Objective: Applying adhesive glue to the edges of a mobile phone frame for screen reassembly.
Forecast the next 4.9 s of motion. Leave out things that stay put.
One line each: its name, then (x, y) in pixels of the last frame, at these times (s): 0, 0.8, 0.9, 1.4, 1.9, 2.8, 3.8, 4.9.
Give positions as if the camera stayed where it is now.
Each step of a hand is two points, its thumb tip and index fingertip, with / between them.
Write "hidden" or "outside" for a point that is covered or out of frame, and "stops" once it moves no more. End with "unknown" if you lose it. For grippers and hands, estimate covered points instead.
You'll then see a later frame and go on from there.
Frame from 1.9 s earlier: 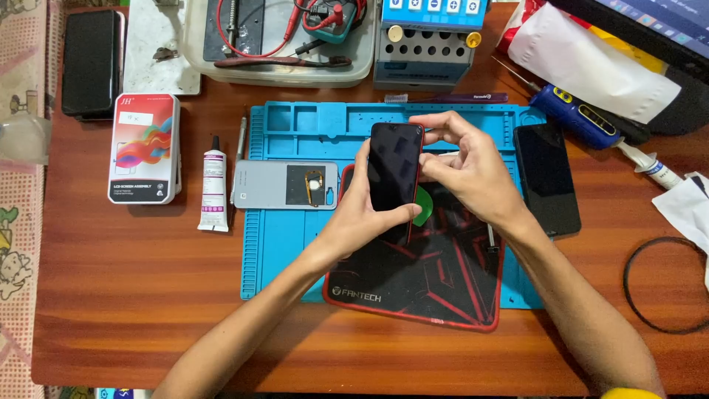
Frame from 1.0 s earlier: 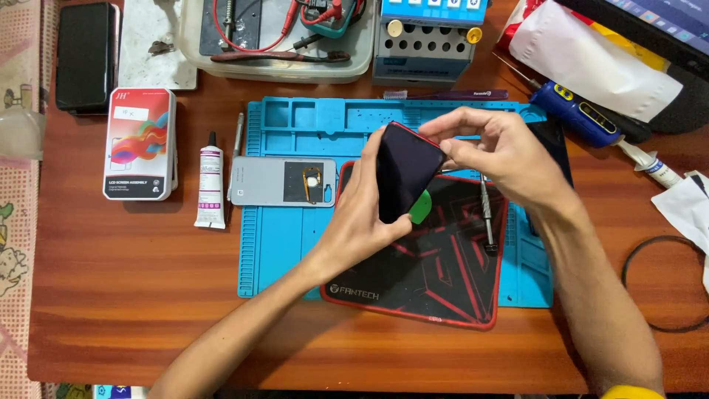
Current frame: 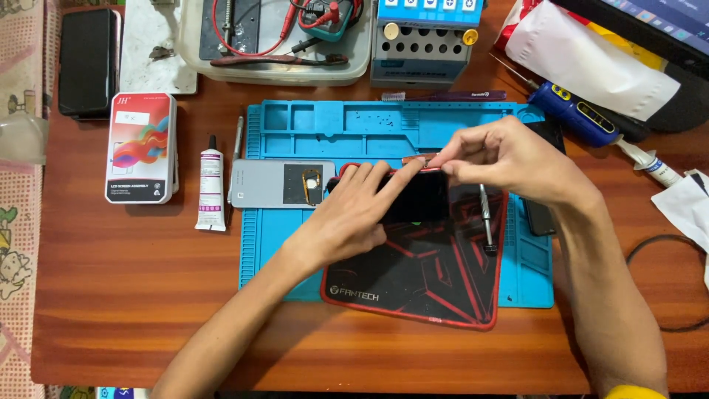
red phone frame with metal plate: (408, 187) (369, 159) (363, 154) (408, 138) (402, 161) (376, 168) (329, 158) (224, 99)
phone screen assembly with battery and circuit board: (405, 197) (356, 161) (347, 157) (354, 166) (348, 196) (331, 207) stops
white and purple glue tube: (211, 190) (211, 190) (211, 190) (211, 190) (211, 190) (211, 190) (211, 190) (294, 171)
small black glue cap: (213, 141) (213, 141) (213, 141) (213, 141) (213, 141) (213, 141) (213, 141) (303, 125)
left hand: (371, 226)/(419, 157) (377, 186)/(348, 100) (373, 184)/(335, 98) (354, 179)/(381, 131) (356, 169)/(349, 140) (392, 178)/(388, 115) (335, 153)/(343, 119) (226, 77)/(242, 94)
right hand: (447, 171)/(432, 167) (390, 223)/(375, 148) (373, 231)/(366, 149) (418, 202)/(403, 121) (436, 195)/(404, 142) (413, 194)/(387, 131) (407, 156)/(384, 144) (301, 176)/(276, 172)

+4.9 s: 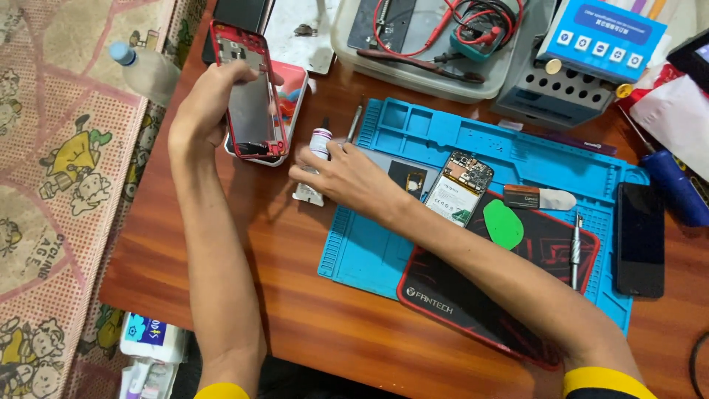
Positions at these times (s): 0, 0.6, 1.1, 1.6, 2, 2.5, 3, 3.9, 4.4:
red phone frame with metal plate: (250, 93) (369, 134) (354, 156) (375, 181) (404, 202) (404, 202) (404, 202) (404, 202) (418, 201)
white and purple glue tube: (315, 166) (497, 122) (457, 138) (452, 168) (463, 178) (439, 189) (429, 186) (449, 177) (452, 171)
small black glue cap: (326, 121) (422, 134) (385, 143) (422, 115) (416, 148) (402, 172) (370, 165) (301, 149) (301, 149)
left hand: (253, 72)/(268, 89) (395, 145)/(401, 113) (402, 159)/(397, 133) (385, 168)/(389, 161) (415, 175)/(417, 132) (399, 158)/(387, 197) (402, 160)/(387, 197) (385, 153)/(375, 132) (406, 171)/(385, 126)
right hand: (320, 171)/(297, 167) (502, 138)/(504, 105) (468, 154)/(465, 115) (457, 178)/(460, 150) (459, 166)/(427, 167) (423, 197)/(422, 182) (411, 204)/(416, 167) (431, 197)/(443, 175) (432, 194)/(447, 169)

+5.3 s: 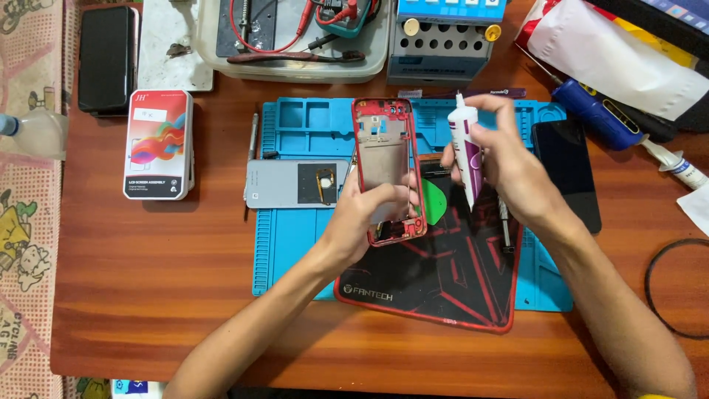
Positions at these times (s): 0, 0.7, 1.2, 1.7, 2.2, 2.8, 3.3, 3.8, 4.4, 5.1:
red phone frame with metal plate: (389, 170) (392, 176) (413, 175) (427, 187) (429, 189) (431, 191) (426, 185) (427, 177) (432, 182) (446, 190)
white and purple glue tube: (468, 153) (572, 143) (528, 189) (526, 192) (529, 191) (527, 191) (560, 184) (503, 149) (503, 147) (502, 136)
left hand: (407, 193)/(403, 167) (374, 156)/(422, 149) (377, 155)/(438, 157) (402, 180)/(434, 157) (402, 190)/(436, 156) (404, 191)/(432, 153) (404, 185)/(422, 140) (443, 205)/(404, 124) (452, 222)/(407, 132) (443, 215)/(424, 145)
right hand: (476, 126)/(470, 102) (532, 154)/(520, 111) (491, 174)/(506, 149) (492, 171)/(501, 159) (498, 171)/(502, 159) (494, 170)/(502, 162) (525, 161)/(529, 152) (489, 159)/(477, 127) (465, 200)/(491, 128) (469, 188)/(488, 113)

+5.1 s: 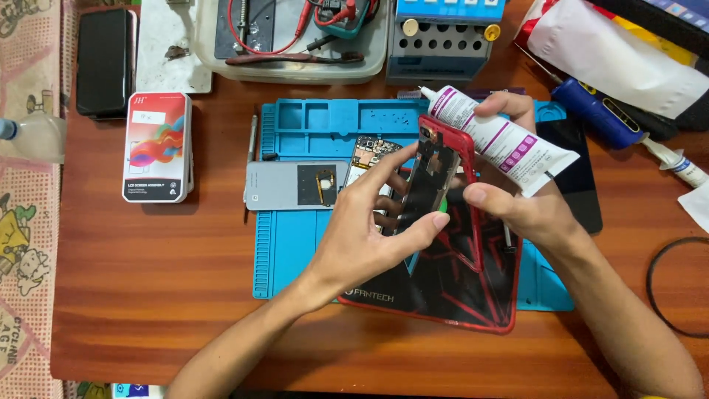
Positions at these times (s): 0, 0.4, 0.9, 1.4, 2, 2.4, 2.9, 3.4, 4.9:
red phone frame with metal plate: (445, 192) (452, 194) (440, 202) (405, 199) (420, 227) (426, 228) stops
white and purple glue tube: (501, 137) (503, 137) (499, 150) (570, 197) (535, 202) (533, 202) (530, 199) (530, 203) (518, 221)
left hand: (442, 217)/(423, 146) (436, 211)/(427, 144) (431, 200)/(441, 152) (364, 178)/(444, 180) (392, 191)/(425, 186) (396, 199)/(425, 190) (397, 197)/(423, 183) (396, 198)/(425, 184) (399, 194)/(429, 184)
right hand: (468, 189)/(486, 114) (471, 186)/(485, 113) (451, 185)/(477, 125) (556, 195)/(537, 155) (515, 188)/(501, 166) (511, 187)/(498, 167) (507, 184)/(496, 165) (505, 191)/(494, 171) (488, 210)/(475, 190)

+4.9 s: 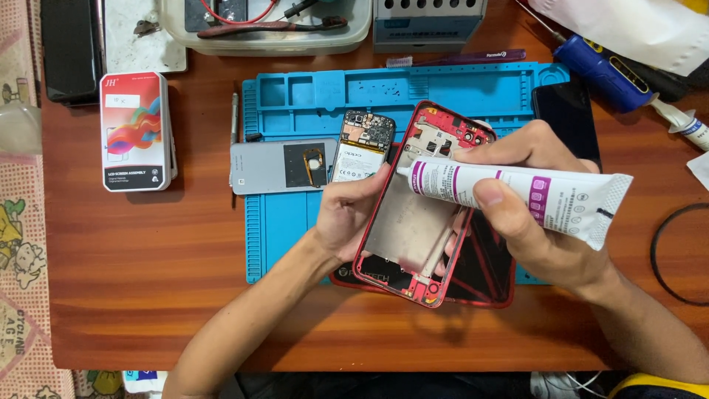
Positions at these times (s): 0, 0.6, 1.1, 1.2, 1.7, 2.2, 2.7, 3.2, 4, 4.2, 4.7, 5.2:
white and purple glue tube: (514, 194) (503, 200) (493, 200) (491, 199) (481, 205) (474, 215) (469, 225) (464, 235) (457, 247) stops
left hand: (387, 170)/(420, 158) (388, 169)/(421, 160) (389, 163)/(420, 155) (387, 162)/(426, 157) (388, 158)/(426, 156) (390, 159)/(424, 158) (389, 161)/(416, 157) (389, 160)/(422, 151) (391, 162)/(427, 156) (392, 162)/(420, 155) (392, 162)/(414, 162) (391, 164)/(404, 175)
right hand: (481, 183)/(467, 162) (473, 191)/(461, 167) (463, 196)/(452, 170) (461, 195)/(450, 171) (452, 202)/(441, 180) (448, 215)/(435, 190) (443, 223)/(430, 195) (434, 235)/(420, 206) (427, 253)/(411, 223) (429, 257)/(413, 226) stops

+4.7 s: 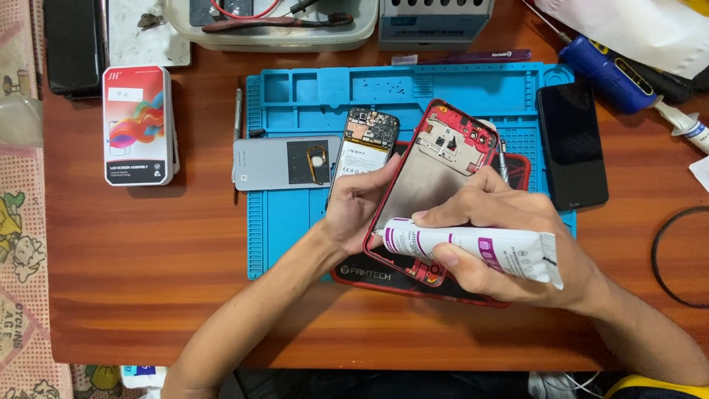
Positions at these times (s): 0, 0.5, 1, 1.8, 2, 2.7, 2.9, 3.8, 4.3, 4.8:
red phone frame with metal plate: (431, 192) (430, 191) (430, 192) (433, 195) (435, 197) (436, 198) (436, 199) (387, 164) (369, 166) (364, 154)
white and purple glue tube: (469, 247) (470, 247) (474, 248) (478, 249) (479, 250) (480, 252) (478, 253) (654, 99) (651, 92) (634, 115)
left hand: (398, 160)/(420, 161) (397, 162)/(410, 174) (397, 160)/(412, 172) (401, 166)/(429, 159) (402, 170)/(435, 168) (404, 172)/(434, 167) (404, 173)/(436, 168) (366, 236)/(412, 90) (330, 139)/(395, 89) (331, 224)/(385, 66)
right hand: (437, 254)/(423, 225) (437, 253)/(423, 226) (440, 252)/(425, 230) (442, 253)/(433, 237) (441, 257)/(432, 238) (438, 259)/(434, 243) (435, 259)/(431, 243) outside/(662, 64) (657, 119)/(662, 51) (644, 130)/(595, 120)

